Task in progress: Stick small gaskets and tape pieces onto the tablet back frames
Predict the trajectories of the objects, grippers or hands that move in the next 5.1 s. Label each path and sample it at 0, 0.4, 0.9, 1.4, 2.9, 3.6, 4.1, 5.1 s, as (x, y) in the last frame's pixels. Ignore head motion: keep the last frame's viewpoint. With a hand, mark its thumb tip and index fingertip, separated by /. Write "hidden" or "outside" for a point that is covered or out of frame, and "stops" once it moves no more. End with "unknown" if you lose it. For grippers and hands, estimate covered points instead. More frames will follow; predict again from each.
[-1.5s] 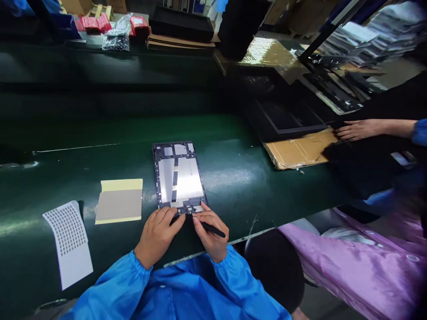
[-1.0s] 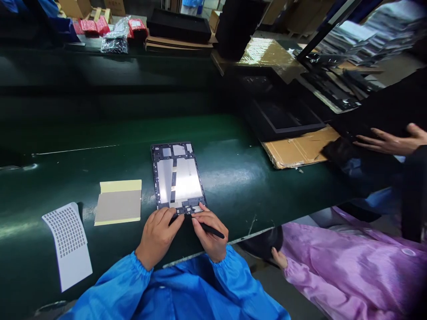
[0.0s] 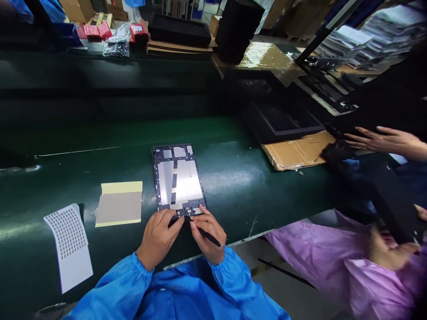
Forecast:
black tablet back frame with silver panel: (179, 182) (178, 181) (178, 182) (176, 184) (24, 119) stops
black tweezers: (207, 236) (207, 237) (199, 243) (193, 232) (143, 211) (151, 185) (139, 204) hidden
white sheet of small gaskets: (71, 245) (71, 245) (71, 245) (71, 245) (71, 245) (84, 207) (123, 241) (65, 204)
yellow sheet of gray tape pieces: (119, 204) (119, 204) (119, 204) (119, 204) (115, 210) (129, 175) (124, 174) (133, 183)
left hand: (178, 222)/(182, 218) (177, 223)/(183, 218) (178, 223)/(182, 219) (177, 222)/(181, 218) (56, 237)/(67, 225) (75, 189)/(56, 173) (115, 212)/(113, 196) (96, 194)/(99, 186)
right hand: (193, 223)/(191, 226) (192, 225)/(190, 227) (189, 226)/(184, 228) (186, 220)/(182, 225) (145, 219)/(132, 216) (152, 185)/(143, 182) (124, 216)/(125, 205) (150, 196)/(144, 192)

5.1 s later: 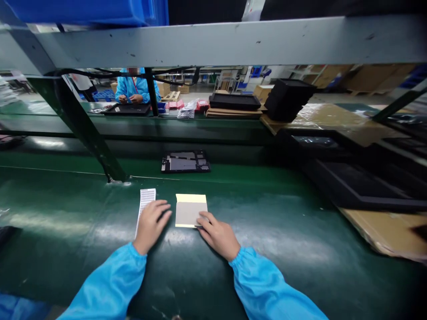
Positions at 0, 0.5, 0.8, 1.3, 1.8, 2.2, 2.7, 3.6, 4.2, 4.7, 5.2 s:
black tablet back frame with silver panel: hidden outside outside outside outside outside outside outside (294, 226) (258, 221) (247, 212)
black tweezers: hidden hidden hidden (219, 230) (231, 238) (231, 244) (233, 245) (220, 230) (332, 239) (301, 240) (210, 204)
yellow sheet of gray tape pieces: (191, 211) (204, 234) (205, 237) (206, 244) (206, 239) (207, 242) (208, 243) (198, 232) (186, 213) (187, 218) (180, 224)
left hand: (166, 210)/(168, 205) (191, 234)/(193, 216) (196, 237)/(199, 214) (197, 238)/(198, 215) (203, 241)/(200, 238) (203, 244)/(202, 242) (203, 245)/(203, 244) (190, 225)/(187, 209) (194, 233)/(203, 224) (222, 250)/(229, 236) (192, 232)/(196, 231)
right hand: (202, 228)/(196, 222) (213, 231)/(211, 219) (209, 239)/(207, 223) (209, 241)/(211, 232) (212, 244)/(213, 241) (215, 247)/(215, 246) (214, 247)/(216, 248) (206, 234)/(205, 217) (323, 234)/(323, 238) (290, 231)/(275, 228) (201, 209)/(202, 207)

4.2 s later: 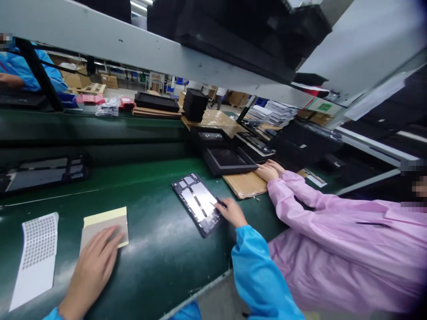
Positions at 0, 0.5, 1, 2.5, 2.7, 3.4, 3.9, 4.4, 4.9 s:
black tablet back frame with silver panel: (199, 204) (171, 211) (165, 205) (170, 205) (170, 206) (171, 206) (169, 205) (165, 204) (165, 204)
black tweezers: (221, 203) (201, 212) (132, 210) (185, 217) (185, 217) (185, 219) (188, 214) (130, 210) (132, 210)
yellow sheet of gray tape pieces: (105, 231) (106, 236) (97, 248) (100, 243) stops
left hand: (117, 249)/(127, 235) (149, 251)/(154, 234) (116, 249)/(123, 245) (163, 248)/(170, 238) (162, 248)/(169, 237) (162, 248)/(169, 238) (153, 251)/(160, 240) (116, 236)/(118, 216) (116, 236)/(120, 217)
right hand: (217, 201)/(217, 204) (194, 209)/(188, 210) (121, 220)/(126, 216) (176, 224)/(176, 224) (176, 226)/(175, 226) (176, 226)/(175, 227) (181, 220)/(179, 219) (118, 220)/(121, 219) (121, 220)/(122, 220)

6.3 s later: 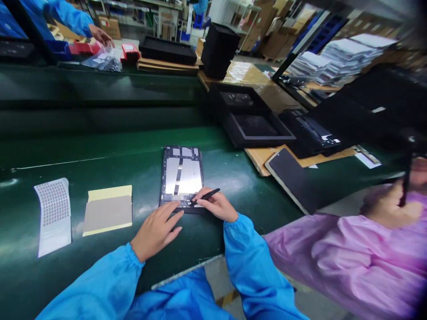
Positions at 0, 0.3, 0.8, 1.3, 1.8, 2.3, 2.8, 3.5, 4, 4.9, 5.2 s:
black tweezers: (207, 196) (206, 196) (204, 194) (218, 191) (92, 207) (71, 180) (69, 185) (204, 209) (208, 217) stops
white sheet of small gaskets: (54, 215) (54, 215) (54, 215) (54, 215) (63, 229) (73, 237) (74, 239) (60, 227) stops
left hand: (178, 226)/(183, 213) (178, 226)/(184, 213) (178, 226)/(184, 214) (173, 239)/(181, 225) (54, 246)/(66, 228) (68, 202)/(58, 183) (69, 203)/(59, 183) (100, 220)/(105, 213) (177, 212)/(180, 208) stops
right hand: (198, 201)/(195, 201) (197, 200)/(194, 201) (195, 200)/(193, 200) (213, 194)/(210, 195) (73, 220)/(73, 219) (55, 191)/(64, 186) (54, 194)/(63, 190) (186, 210)/(190, 207) (195, 210)/(194, 210) stops

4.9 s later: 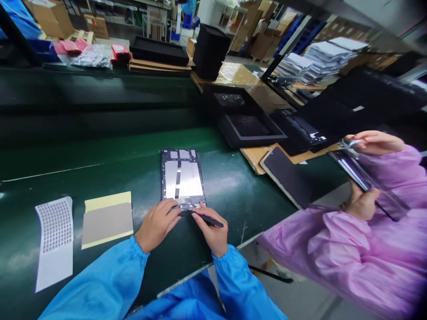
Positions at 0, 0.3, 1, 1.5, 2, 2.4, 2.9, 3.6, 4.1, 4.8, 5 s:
black tablet back frame with silver panel: (182, 180) (182, 181) (183, 180) (183, 180) (183, 182) (154, 154) (117, 127) stops
black tablet back frame with silver panel: (367, 182) (367, 182) (367, 182) (367, 182) (367, 182) (367, 182) (258, 171) (173, 202) (167, 200) stops
black tweezers: (209, 220) (209, 219) (208, 218) (213, 220) (217, 211) (158, 177) (205, 157) (195, 200) (127, 195) (131, 191) (137, 190)
yellow sheet of gray tape pieces: (107, 220) (107, 220) (107, 220) (107, 220) (107, 220) (107, 220) (107, 220) (107, 220) (112, 224) (117, 218) (116, 218)
left hand: (178, 216)/(182, 211) (178, 216)/(182, 211) (178, 216)/(185, 211) (179, 216)/(185, 211) (174, 223)/(164, 199) (121, 148)/(118, 136) (146, 153)/(149, 147) (155, 218)/(154, 195) (100, 222)/(105, 212) (127, 212)/(130, 203) (126, 211)/(129, 203)
right hand: (195, 214)/(194, 213) (195, 214)/(194, 214) (195, 213)/(194, 212) (200, 212)/(198, 213) (212, 211)/(208, 203) (150, 185)/(148, 183) (203, 162)/(200, 157) (193, 200)/(191, 200) (110, 203)/(123, 203) (120, 204)/(127, 197) (123, 206)/(130, 199)

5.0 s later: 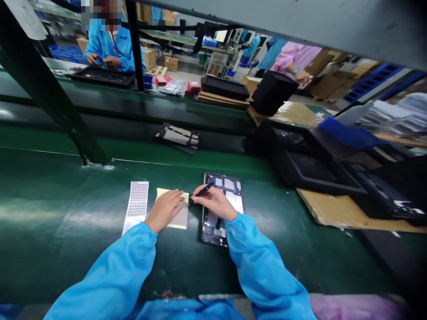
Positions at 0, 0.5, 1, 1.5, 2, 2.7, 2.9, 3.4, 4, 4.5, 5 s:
black tweezers: (204, 190) (241, 226) (243, 230) (241, 234) (200, 183) (196, 186) (233, 202) (259, 238) (256, 237) stops
left hand: (181, 205)/(184, 200) (214, 245)/(215, 237) (216, 245)/(220, 244) (215, 245)/(219, 245) (181, 208)/(179, 196) (182, 209)/(181, 195) (184, 210)/(184, 197) (220, 244)/(225, 220) stops
right hand: (192, 198)/(193, 195) (231, 235)/(230, 231) (232, 238)/(230, 236) (230, 242)/(228, 239) (191, 194)/(191, 189) (188, 194)/(190, 192) (221, 209)/(222, 206) (246, 243)/(245, 240) (244, 245)/(243, 240) stops

